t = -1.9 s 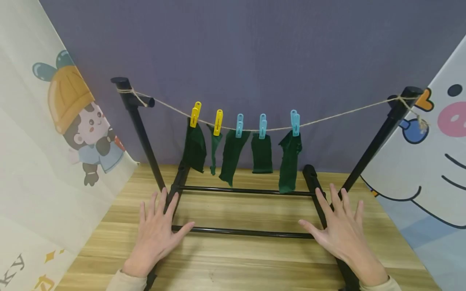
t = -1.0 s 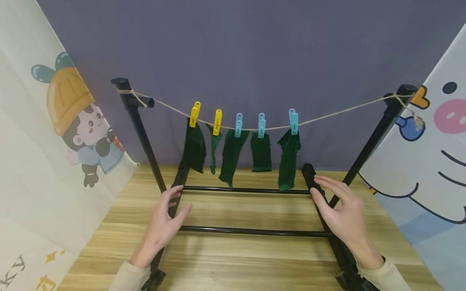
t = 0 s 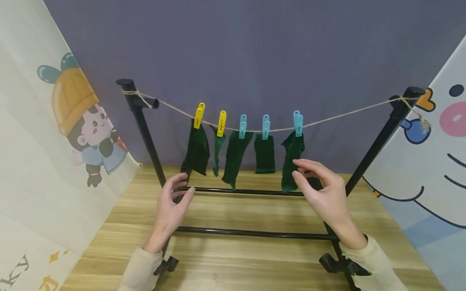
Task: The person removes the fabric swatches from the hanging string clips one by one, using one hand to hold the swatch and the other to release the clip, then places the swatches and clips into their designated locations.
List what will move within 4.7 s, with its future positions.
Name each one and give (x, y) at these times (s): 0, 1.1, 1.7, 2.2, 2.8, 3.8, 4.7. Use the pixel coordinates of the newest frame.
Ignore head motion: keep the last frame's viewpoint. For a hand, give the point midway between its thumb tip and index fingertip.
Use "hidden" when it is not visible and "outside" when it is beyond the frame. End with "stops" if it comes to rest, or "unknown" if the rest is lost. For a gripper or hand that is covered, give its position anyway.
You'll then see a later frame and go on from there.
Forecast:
left hand: (190, 183) (194, 169) (191, 161) (190, 156) (195, 151) (194, 139) (199, 131)
right hand: (298, 170) (274, 155) (262, 150) (253, 145) (240, 134) (219, 117) (201, 109)

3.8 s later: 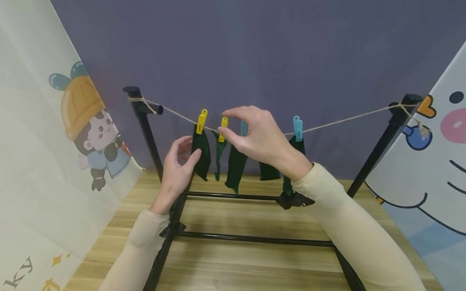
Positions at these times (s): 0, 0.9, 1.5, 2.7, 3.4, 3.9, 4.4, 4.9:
yellow clothespin: (202, 121) (202, 121) (202, 121) (202, 124) (203, 124) (205, 120) (207, 116) (210, 113)
left hand: (196, 144) (201, 136) (203, 137) (200, 138) (201, 138) (199, 138) stops
right hand: (221, 123) (204, 114) (203, 107) (202, 114) (203, 117) (207, 112) (210, 108) (213, 106)

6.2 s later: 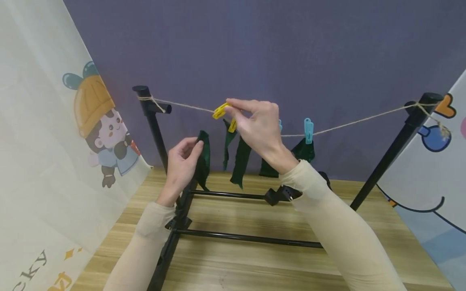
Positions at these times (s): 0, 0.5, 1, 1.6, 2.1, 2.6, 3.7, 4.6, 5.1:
dark green fabric swatch: (204, 161) (204, 161) (206, 162) (207, 163) (207, 165) (205, 168) (207, 178) (200, 185) (201, 188)
yellow clothespin: (221, 111) (223, 109) (232, 112) (238, 118) (244, 123) (248, 130) (268, 136) (285, 156) (289, 164)
left hand: (204, 142) (203, 143) (206, 144) (207, 145) (207, 146) (206, 148) (210, 155) (202, 161) (203, 164)
right hand: (226, 103) (231, 103) (241, 107) (248, 113) (253, 121) (257, 130) (278, 138) (298, 157) (302, 165)

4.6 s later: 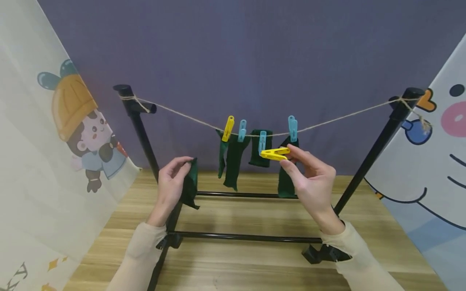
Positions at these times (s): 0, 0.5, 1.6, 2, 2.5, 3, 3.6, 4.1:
dark green fabric swatch: (190, 186) (190, 189) (194, 199) (192, 207) (190, 218) (186, 231) (187, 238) (186, 244)
yellow clothespin: (275, 154) (279, 162) (286, 179) (288, 186) (290, 195) (292, 210) (293, 219) (292, 230)
left hand: (191, 162) (192, 164) (198, 178) (195, 185) (194, 195) (192, 208) (192, 217) (192, 224)
right hand: (287, 155) (291, 163) (298, 180) (300, 188) (302, 197) (303, 210) (303, 219) (301, 229)

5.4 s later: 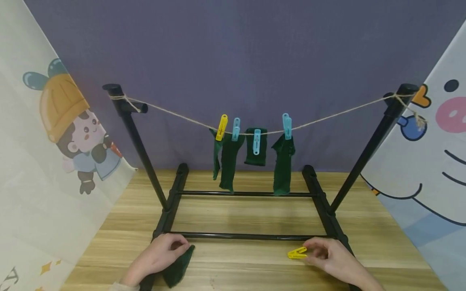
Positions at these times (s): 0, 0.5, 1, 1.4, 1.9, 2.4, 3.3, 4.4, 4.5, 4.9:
left hand: (190, 251) (190, 250) (190, 246) (192, 239) (196, 230) (199, 226) (204, 218) (203, 204) (204, 203) (209, 192)
right hand: (307, 256) (307, 258) (306, 252) (304, 244) (299, 236) (296, 230) (295, 212) (285, 181) (284, 179) (279, 170)

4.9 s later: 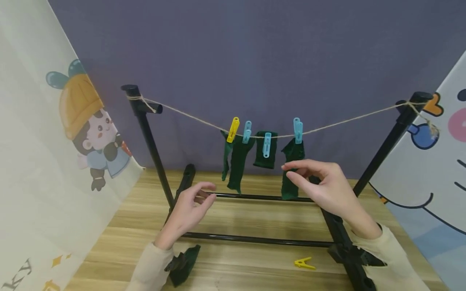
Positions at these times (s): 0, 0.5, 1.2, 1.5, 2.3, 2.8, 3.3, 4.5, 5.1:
left hand: (217, 193) (214, 177) (217, 168) (222, 161) (230, 146) (233, 147) (231, 148) stops
right hand: (289, 173) (279, 160) (259, 145) (254, 136) (240, 123) (235, 121) (234, 123) (233, 130) (237, 126)

